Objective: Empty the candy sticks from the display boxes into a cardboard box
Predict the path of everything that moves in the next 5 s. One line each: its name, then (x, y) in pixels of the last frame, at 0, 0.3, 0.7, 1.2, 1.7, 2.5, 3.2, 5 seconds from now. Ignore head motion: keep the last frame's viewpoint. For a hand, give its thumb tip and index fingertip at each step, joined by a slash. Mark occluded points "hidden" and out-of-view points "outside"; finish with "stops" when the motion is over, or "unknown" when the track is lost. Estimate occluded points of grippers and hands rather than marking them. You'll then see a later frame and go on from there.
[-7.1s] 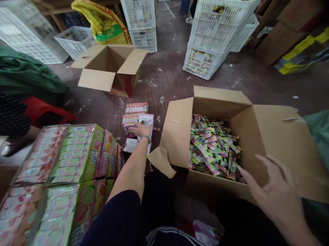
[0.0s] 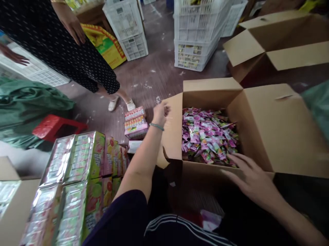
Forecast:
red candy stick: hidden (156, 126) (156, 126) (159, 112) (164, 93) hidden hidden hidden
orange grapefruit candy display box: (134, 113) (134, 113) (134, 113) (134, 113) (134, 113) (141, 124) (142, 130) (227, 123)
right hand: (225, 173)/(224, 158) (185, 170)/(177, 154) (183, 169)/(175, 155) (186, 169)/(174, 155) (185, 168)/(175, 155) (184, 165)/(173, 153) (183, 166)/(176, 155) (232, 119)/(224, 117)

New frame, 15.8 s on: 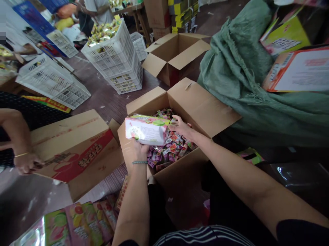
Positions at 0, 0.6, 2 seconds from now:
green and white lime candy display box: (147, 130) (153, 124) (145, 120)
right hand: (164, 126)/(169, 118) (160, 128)/(169, 106) (168, 144)/(165, 137)

